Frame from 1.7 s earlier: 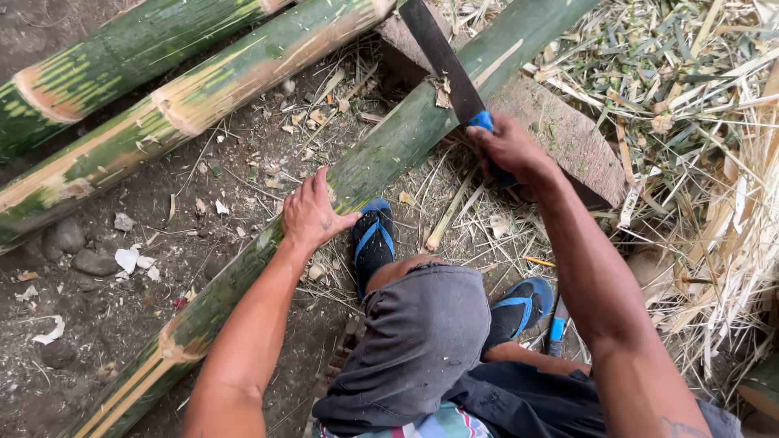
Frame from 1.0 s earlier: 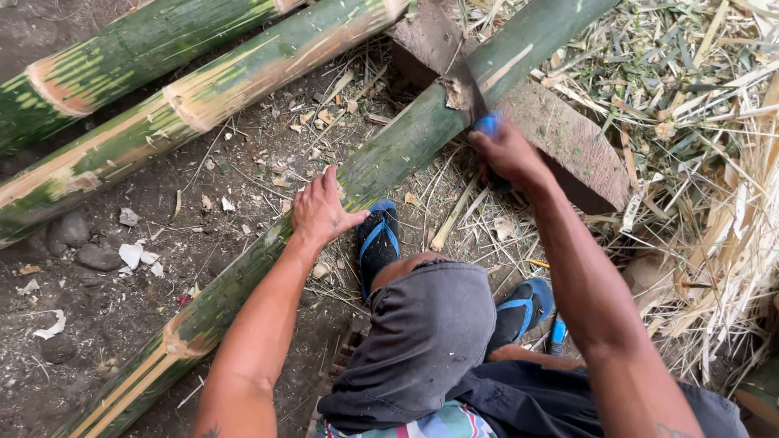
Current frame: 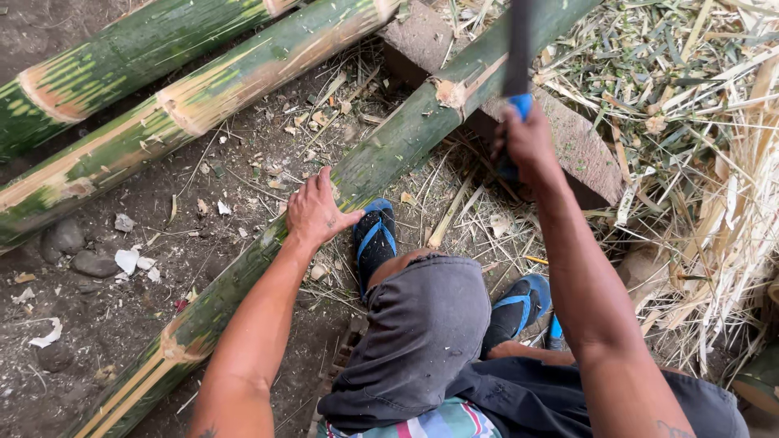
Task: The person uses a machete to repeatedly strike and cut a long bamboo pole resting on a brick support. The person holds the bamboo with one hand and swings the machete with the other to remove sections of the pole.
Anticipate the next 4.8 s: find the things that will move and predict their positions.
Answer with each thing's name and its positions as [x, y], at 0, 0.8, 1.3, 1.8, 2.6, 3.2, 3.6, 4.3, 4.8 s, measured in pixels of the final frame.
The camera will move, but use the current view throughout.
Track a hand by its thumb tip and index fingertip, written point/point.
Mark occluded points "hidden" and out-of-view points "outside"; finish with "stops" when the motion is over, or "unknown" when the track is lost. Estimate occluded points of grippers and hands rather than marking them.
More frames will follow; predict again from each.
machete with blue handle: [519, 67] [522, 63] [584, 53] [573, 54] [541, 58] [426, 111] [499, 89] [572, 70] [584, 63]
right hand: [499, 108]/[501, 113] [508, 100]/[507, 105] [532, 85]/[529, 91] [537, 79]/[539, 85] [509, 99]/[514, 99] [443, 158]/[446, 161] [506, 148]/[516, 138] [547, 120]/[566, 132] [567, 106]/[582, 112]

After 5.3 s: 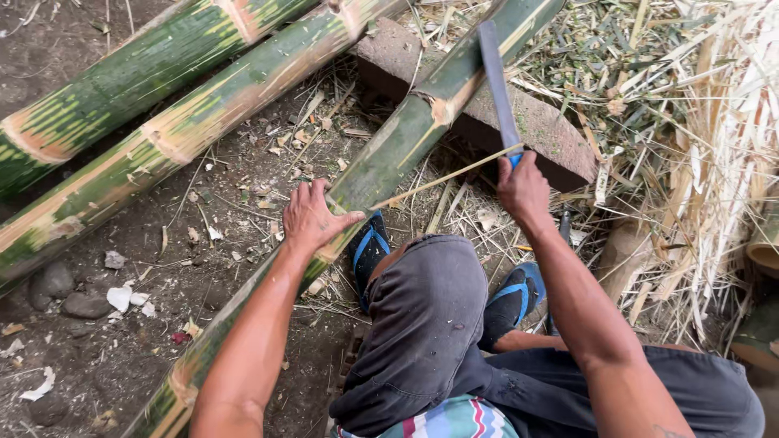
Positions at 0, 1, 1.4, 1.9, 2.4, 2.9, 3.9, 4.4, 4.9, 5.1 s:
machete with blue handle: [502, 107] [482, 111] [446, 121] [428, 137] [468, 117] [450, 125] [433, 114] [450, 111] [476, 93] [415, 170]
long green bamboo pole: [363, 185] [370, 178] [367, 179] [370, 178] [369, 179] [372, 182] [382, 191] [380, 174] [371, 172] [367, 179]
left hand: [364, 224]/[327, 184] [367, 219]/[334, 172] [367, 218]/[331, 168] [370, 219]/[332, 169] [370, 220]/[332, 171] [378, 224]/[338, 176] [351, 174]/[351, 190] [375, 216]/[336, 163] [374, 209]/[331, 166] [371, 211]/[330, 167]
right hand: [501, 156]/[523, 160] [494, 160]/[512, 166] [472, 163]/[492, 169] [460, 175]/[483, 174] [496, 159]/[519, 160] [470, 166]/[498, 169] [413, 167]/[441, 160] [469, 159]/[493, 152] [483, 140]/[508, 147] [452, 188]/[473, 178]

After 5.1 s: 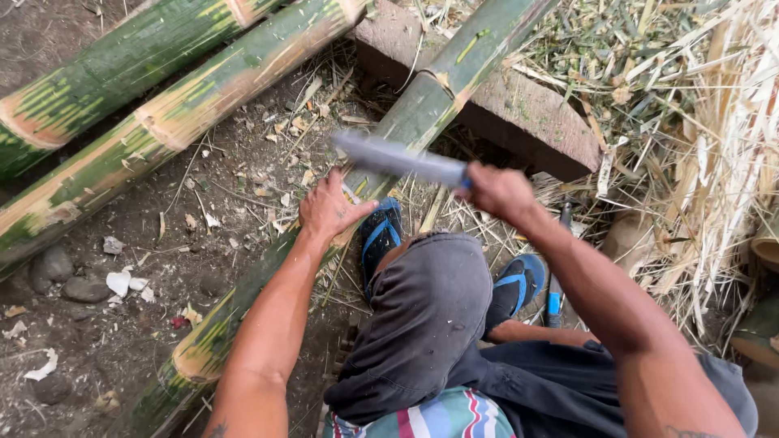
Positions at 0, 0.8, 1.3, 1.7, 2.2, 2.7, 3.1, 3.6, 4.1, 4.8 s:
machete with blue handle: [420, 164] [415, 180] [460, 112] [519, 72] [473, 95] [474, 87] [429, 139] [416, 159] [509, 82] [482, 108]
left hand: [375, 205]/[333, 160] [371, 202]/[334, 160] [368, 205]/[334, 167] [369, 202]/[332, 163] [366, 199]/[333, 161] [369, 200]/[333, 163] [373, 213]/[339, 171] [374, 213]/[343, 174] [376, 215]/[340, 174] [374, 208]/[338, 165]
right hand: [458, 184]/[479, 173] [468, 177]/[481, 172] [472, 165]/[495, 168] [510, 122]/[528, 135] [491, 140]/[510, 148] [498, 131]/[522, 134] [461, 184]/[482, 179] [464, 176]/[486, 169] [513, 129]/[538, 139] [496, 156]/[519, 157]

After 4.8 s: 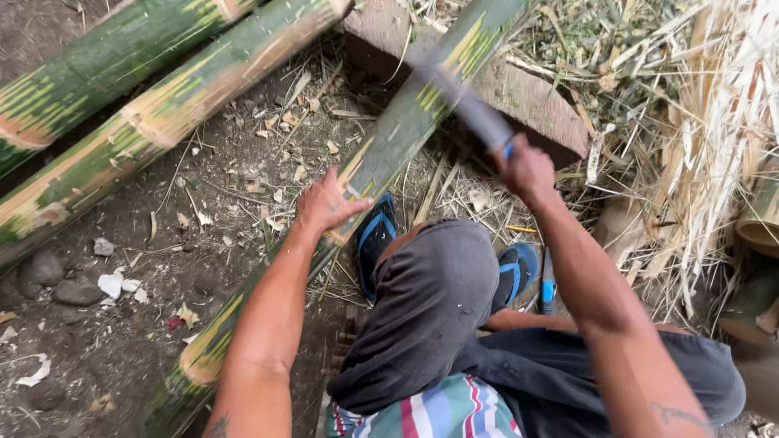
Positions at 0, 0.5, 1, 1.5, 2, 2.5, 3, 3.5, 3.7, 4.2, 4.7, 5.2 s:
machete with blue handle: [472, 112] [449, 107] [466, 106] [449, 118] [444, 160] [415, 184] [545, 76] [523, 86] [426, 140] [512, 104] [450, 136] [442, 146]
long green bamboo pole: [370, 169] [388, 195] [382, 177] [376, 170] [374, 172] [367, 171] [368, 172] [364, 171] [362, 169] [363, 175] [374, 180] [370, 175]
left hand: [369, 212]/[332, 171] [358, 181]/[364, 197] [360, 186]/[341, 192] [378, 213]/[341, 162] [376, 210]/[338, 161] [372, 207]/[334, 160] [373, 207]/[333, 162] [369, 205]/[331, 162] [366, 202]/[331, 162] [366, 204]/[330, 164] [373, 217]/[337, 168] [371, 214]/[338, 170]
right hand: [487, 158]/[509, 159] [433, 166]/[458, 157] [432, 155]/[441, 159] [465, 167]/[488, 167] [497, 183]/[505, 176] [468, 186]/[483, 182] [531, 114]/[543, 132] [509, 126]/[524, 137] [465, 170]/[488, 166] [509, 142]/[521, 154] [470, 187]/[492, 186] [475, 180]/[498, 176]

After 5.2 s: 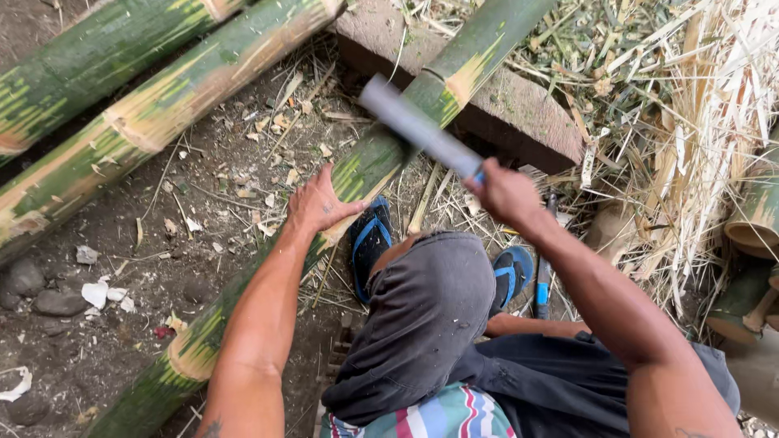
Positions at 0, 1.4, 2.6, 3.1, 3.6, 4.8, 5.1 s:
machete with blue handle: [436, 141] [421, 183] [435, 104] [403, 178] [488, 82] [470, 95] [529, 78]
right hand: [470, 176]/[493, 172] [465, 197]/[487, 184] [411, 160]/[428, 158] [446, 193]/[470, 181] [488, 128]/[510, 140] [487, 142]/[506, 145] [517, 119]/[525, 137]

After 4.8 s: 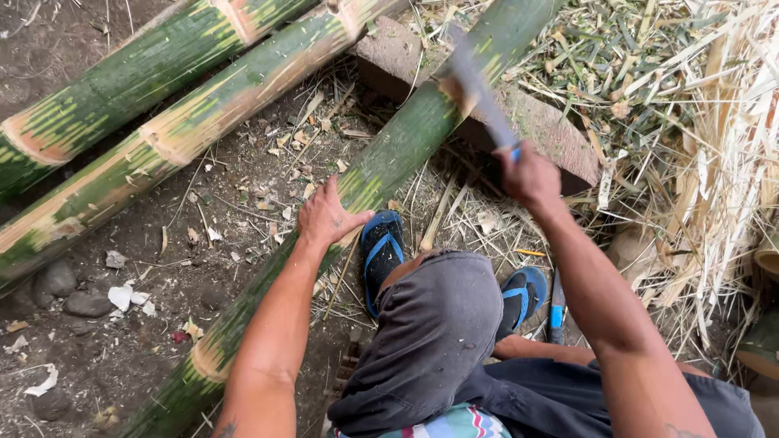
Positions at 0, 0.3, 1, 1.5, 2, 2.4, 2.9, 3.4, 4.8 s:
machete with blue handle: [487, 107] [546, 91] [475, 122] [527, 108] [444, 150] [504, 108] [437, 180] [492, 121] [511, 90]
long green bamboo pole: [368, 183] [366, 184] [375, 182] [382, 186] [381, 185] [383, 186] [383, 187] [386, 188] [402, 207]
left hand: [371, 214]/[331, 171] [370, 216]/[331, 172] [377, 218]/[342, 175] [383, 219]/[345, 174] [381, 221]/[343, 176] [386, 224]/[346, 177] [387, 224]/[347, 177] [390, 229]/[349, 183] [391, 177]/[404, 208]
right hand: [503, 154]/[522, 157] [533, 132]/[542, 149] [485, 176]/[509, 178] [529, 147]/[543, 159] [486, 181]/[506, 186] [516, 157]/[537, 160] [483, 200]/[508, 191] [501, 157]/[529, 165] [509, 141]/[545, 121]

